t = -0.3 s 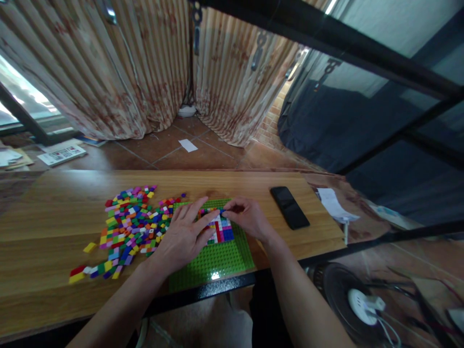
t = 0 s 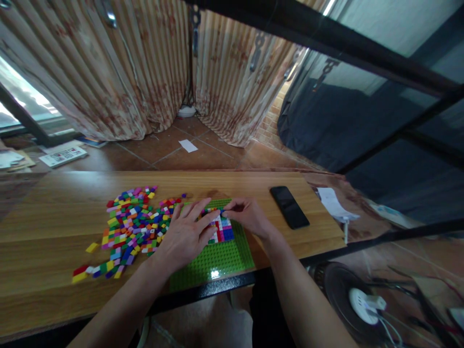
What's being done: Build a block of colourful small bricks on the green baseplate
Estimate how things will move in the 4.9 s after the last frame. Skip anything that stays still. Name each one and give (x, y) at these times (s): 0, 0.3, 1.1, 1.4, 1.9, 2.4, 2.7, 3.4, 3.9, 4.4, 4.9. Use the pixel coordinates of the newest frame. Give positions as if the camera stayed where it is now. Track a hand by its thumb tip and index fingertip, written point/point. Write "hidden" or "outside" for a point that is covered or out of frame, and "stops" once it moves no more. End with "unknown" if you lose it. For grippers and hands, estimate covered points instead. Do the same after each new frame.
small red brick: hidden hidden hidden hidden hidden hidden (168, 203) (197, 208) (198, 209) (225, 197) (224, 207)
left hand: (213, 227)/(219, 214) (210, 227)/(217, 210) (153, 214)/(161, 211) (166, 211)/(175, 207) (162, 205)/(169, 202) (166, 207)/(170, 207) (168, 203)/(169, 206) (197, 212)/(198, 210) (198, 212)/(200, 215) (182, 205)/(183, 209) (171, 204)/(171, 204)
right hand: (221, 215)/(225, 215) (228, 207)/(229, 207) (232, 195)/(232, 202) (228, 197)/(229, 202) (228, 198)/(228, 204) (227, 199)/(227, 205) (227, 198)/(226, 204) (197, 213)/(196, 213) (196, 216)/(196, 209) (225, 198)/(220, 195) (225, 208)/(223, 208)

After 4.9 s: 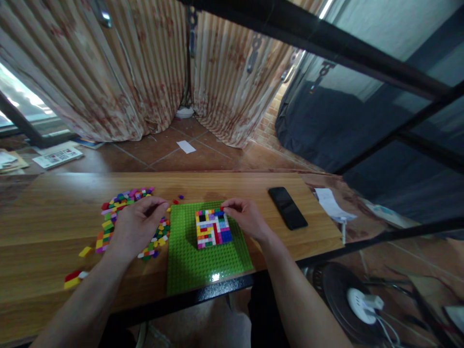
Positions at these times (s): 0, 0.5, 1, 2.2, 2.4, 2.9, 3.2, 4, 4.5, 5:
pink brick: hidden hidden hidden hidden hidden hidden hidden (177, 213) (186, 222) (228, 202)
left hand: (168, 205)/(168, 206) (169, 206)/(169, 207) (171, 207)/(172, 208) (153, 206)/(155, 206) (136, 204)/(145, 202) (100, 215)/(110, 210) (105, 219)/(112, 220) (177, 218)/(180, 215) (187, 225)/(189, 223) (180, 214)/(179, 214)
right hand: (224, 210)/(221, 210) (223, 207)/(221, 211) (221, 211)/(221, 209) (222, 203)/(221, 207) (221, 205)/(220, 208) (218, 207)/(219, 209) (218, 207)/(219, 210) (197, 216)/(194, 206) (187, 225)/(185, 227) (229, 203)/(225, 201)

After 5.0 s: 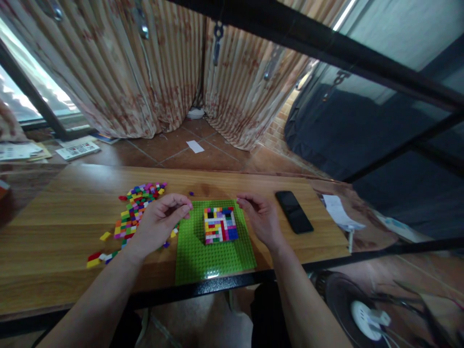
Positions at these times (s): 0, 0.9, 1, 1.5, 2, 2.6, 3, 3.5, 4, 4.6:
pink brick: (237, 200) (233, 211) (233, 211) (233, 211) hidden hidden hidden hidden hidden hidden
pink brick: hidden hidden hidden hidden (196, 210) (205, 217) (205, 217) (236, 205) (233, 213) (233, 213)
left hand: (192, 208)/(191, 208) (193, 207)/(190, 206) (193, 208)/(191, 207) (192, 210)/(192, 210) (199, 213)/(199, 213) (206, 220)/(207, 217) (206, 220)/(203, 216) (200, 211)/(199, 213) (201, 214)/(200, 215) (203, 218)/(203, 217)
right hand: (238, 201)/(234, 199) (233, 215)/(232, 213) (232, 214)/(232, 212) (232, 214)/(233, 206) (236, 210)/(236, 204) (209, 217)/(204, 215) (204, 220)/(200, 216) (236, 209)/(236, 208) (233, 217)/(232, 216) (232, 216)/(235, 214)

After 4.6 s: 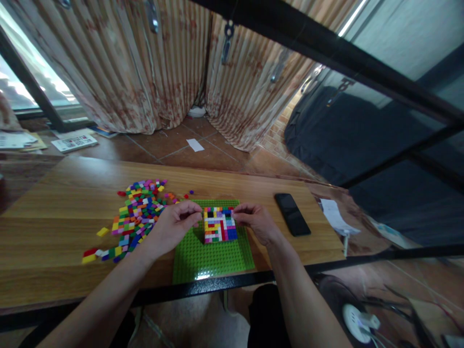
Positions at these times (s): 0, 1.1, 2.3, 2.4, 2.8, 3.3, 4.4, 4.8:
dark blue brick: hidden hidden (211, 211) (215, 209) (229, 212) stops
left hand: (203, 217)/(203, 216) (188, 198)/(189, 203) (212, 211)/(213, 216) (212, 212)/(214, 216) (205, 209)/(207, 211) (204, 209)/(206, 210) (176, 200)/(181, 198) (172, 202)/(175, 204)
right hand: (232, 216)/(235, 214) (239, 206)/(241, 208) (213, 216)/(206, 214) (218, 213)/(211, 212) (231, 213)/(227, 213) (231, 214)/(229, 214) (232, 208)/(232, 207) (232, 209)/(232, 208)

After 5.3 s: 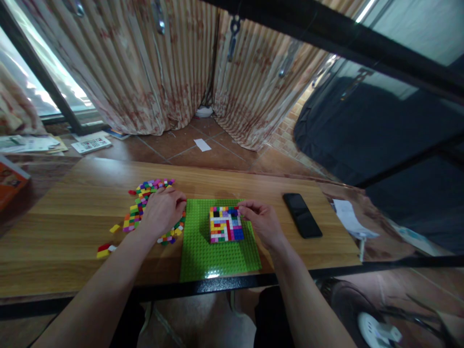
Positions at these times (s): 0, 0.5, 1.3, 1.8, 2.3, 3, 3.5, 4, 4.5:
small yellow brick: hidden hidden hidden hidden hidden hidden hidden (211, 210) (226, 215)
left hand: (183, 201)/(185, 205) (200, 202)/(202, 203) (232, 213)/(231, 215) (231, 212)/(228, 216) (217, 207)/(216, 211) (179, 206)/(180, 204) (186, 200)/(186, 201) (210, 213)/(216, 212) (225, 216)/(230, 215)
right hand: (238, 208)/(239, 208) (244, 202)/(243, 201) (238, 205)/(236, 207) (233, 210)/(232, 206) (234, 210)/(231, 208) (234, 211)/(231, 209) (235, 208)/(232, 207) (233, 205)/(228, 205) (239, 200)/(233, 200)

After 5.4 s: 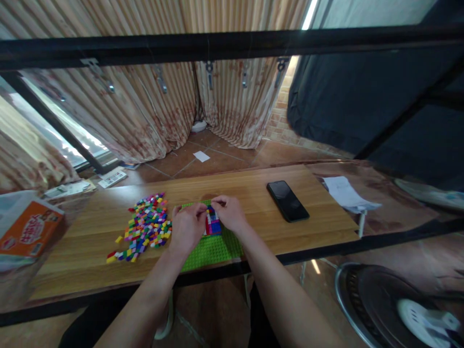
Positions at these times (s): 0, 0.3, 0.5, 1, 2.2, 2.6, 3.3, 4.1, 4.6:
long red brick: (111, 254) (111, 254) (111, 254) (111, 254) (97, 266) (164, 247) (185, 249) (125, 283) (126, 282)
long yellow brick: (110, 260) (110, 260) (110, 260) (110, 260) (97, 273) (166, 253) (188, 251) (220, 212) (217, 213)
left hand: (205, 212)/(209, 212) (204, 211)/(209, 210) (204, 212)/(209, 209) (196, 220)/(198, 212) (110, 266)/(110, 261) (167, 255)/(162, 249) (187, 253)/(187, 251) (131, 285)/(126, 284) (133, 284)/(130, 282)
right hand: (212, 204)/(208, 204) (211, 210)/(208, 204) (212, 210)/(207, 205) (211, 210)/(208, 206) (216, 202)/(216, 202) (184, 238)/(181, 233) (186, 252)/(186, 258) (221, 213)/(219, 213) (217, 213)/(215, 214)

